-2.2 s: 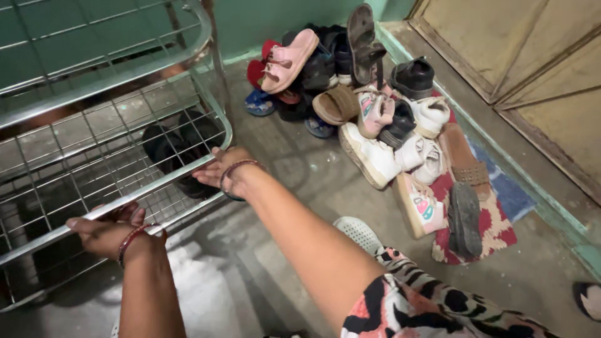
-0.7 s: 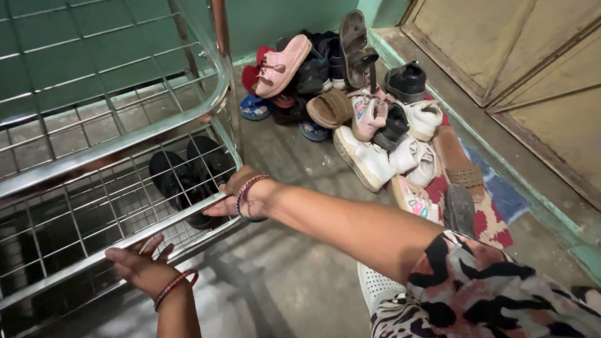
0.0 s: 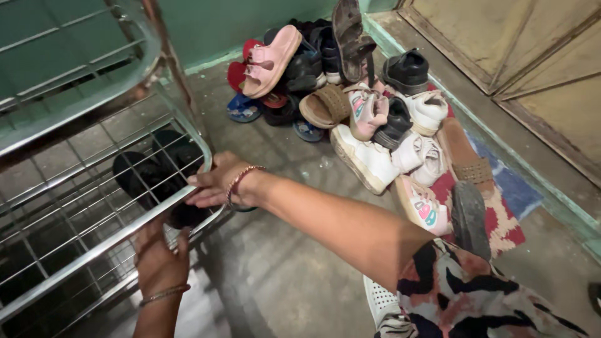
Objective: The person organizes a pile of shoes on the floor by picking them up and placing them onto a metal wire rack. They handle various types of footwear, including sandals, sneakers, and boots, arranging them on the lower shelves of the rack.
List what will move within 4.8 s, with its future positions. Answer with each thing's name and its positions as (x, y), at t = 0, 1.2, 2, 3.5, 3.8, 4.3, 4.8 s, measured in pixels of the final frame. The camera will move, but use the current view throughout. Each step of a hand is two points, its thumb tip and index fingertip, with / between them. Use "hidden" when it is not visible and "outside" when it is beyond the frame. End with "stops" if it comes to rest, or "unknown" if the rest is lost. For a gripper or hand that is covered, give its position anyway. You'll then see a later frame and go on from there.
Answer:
dark brown strapped sandal: (470, 218) (470, 218) (470, 218) (486, 230) (486, 217) (459, 225) (468, 224)
left hand: (186, 232)/(162, 213) (210, 213)/(196, 197) (320, 197)/(311, 182) (438, 219)/(435, 193) (436, 220)/(433, 194) (442, 218)/(440, 188) (445, 202)/(441, 200)
right hand: (190, 178)/(193, 179) (274, 204)/(255, 198) (350, 188)/(337, 173) (456, 192)/(477, 173) (473, 197)/(492, 191) (489, 216)/(478, 227) (485, 207)/(478, 216)

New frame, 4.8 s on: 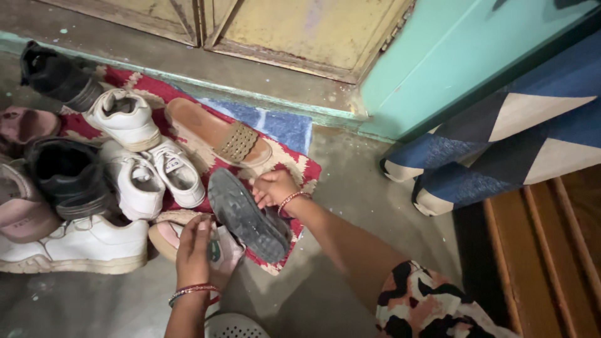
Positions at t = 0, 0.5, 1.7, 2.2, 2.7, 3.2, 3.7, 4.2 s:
dark brown strapped sandal: (247, 216) (249, 227) outside stops
left hand: (203, 224)/(205, 216) (171, 245)/(181, 233) outside (27, 302)/(17, 282) outside outside outside outside
right hand: (252, 182)/(254, 192) (238, 210)/(233, 202) (78, 290)/(53, 293) (71, 282)/(50, 288) (11, 292)/outside outside outside outside

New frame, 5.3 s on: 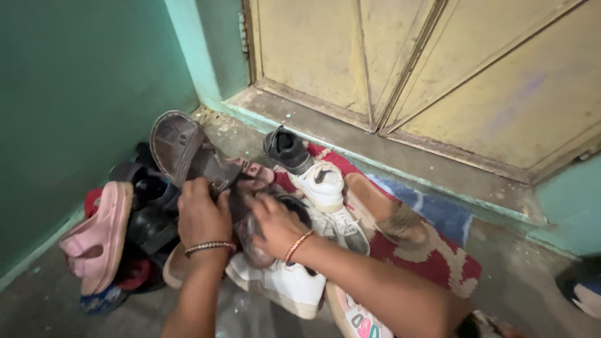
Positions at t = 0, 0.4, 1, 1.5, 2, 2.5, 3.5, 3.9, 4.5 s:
dark brown strapped sandal: (195, 161) (183, 220) outside outside outside outside outside outside outside
left hand: (226, 193)/(211, 184) (225, 251)/(202, 245) outside outside outside outside outside outside outside
right hand: (254, 240)/(248, 200) (248, 244)/(262, 204) outside/(252, 337) outside outside outside outside outside outside

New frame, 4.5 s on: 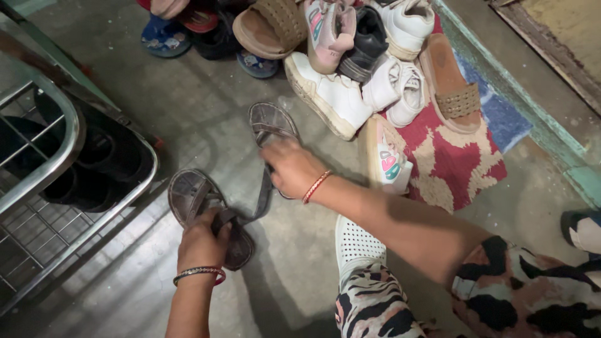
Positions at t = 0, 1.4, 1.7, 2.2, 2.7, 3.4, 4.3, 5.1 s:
dark brown strapped sandal: (210, 218) (211, 221) (212, 222) (214, 221) (213, 225) (215, 224) (209, 219) (233, 228)
left hand: (228, 226)/(217, 209) (220, 239)/(207, 226) (217, 240)/(206, 226) (220, 238)/(210, 226) (219, 230)/(207, 216) (218, 239)/(205, 221) (218, 220)/(213, 214) (200, 229)/(209, 225)
right hand: (276, 173)/(262, 153) (287, 209)/(284, 206) (253, 208)/(245, 192) (236, 218)/(225, 192) (235, 213)/(220, 200) (228, 230)/(231, 221) (233, 234)/(226, 208) (255, 221)/(239, 214)

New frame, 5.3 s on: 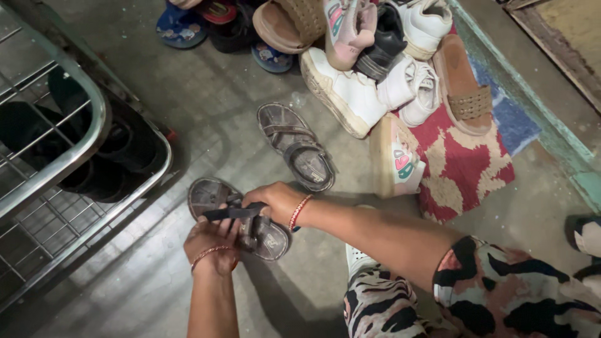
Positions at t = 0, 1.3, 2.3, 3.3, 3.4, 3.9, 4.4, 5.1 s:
dark brown strapped sandal: (239, 218) (241, 213) (242, 207) (244, 208) (244, 208) (241, 209) (243, 208) (253, 214)
left hand: (201, 218)/(208, 215) (243, 230)/(227, 207) (274, 224)/(262, 202) (271, 217)/(257, 198) (269, 220)/(255, 193) (258, 215)/(251, 189) (257, 216)/(266, 199) (273, 222)/(272, 210)
right hand: (263, 212)/(245, 204) (265, 211)/(255, 208) (274, 223)/(275, 203) (280, 209)/(274, 193) (285, 195)/(274, 183) (283, 207)/(265, 195) (282, 210)/(275, 196) (281, 212)/(268, 206)

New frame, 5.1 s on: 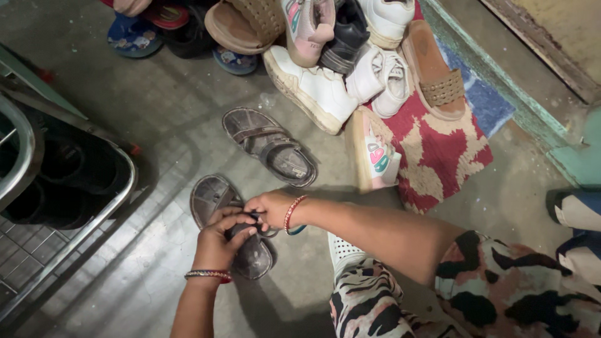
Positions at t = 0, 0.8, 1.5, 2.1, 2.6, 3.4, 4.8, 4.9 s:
dark brown strapped sandal: (232, 225) (230, 227) (229, 224) (229, 230) (222, 221) (234, 175) stops
left hand: (253, 231)/(250, 219) (249, 223)/(244, 215) (252, 218)/(245, 201) (250, 211)/(245, 206) (252, 207)/(248, 195) (269, 202)/(250, 174) (257, 208)/(227, 203) (252, 208)/(221, 201)
right hand: (262, 219)/(247, 214) (255, 229)/(261, 221) (256, 210)/(257, 198) (258, 212)/(251, 200) (273, 161)/(266, 157) (304, 182)/(296, 167) (290, 183)/(295, 167) (289, 186)/(288, 173)

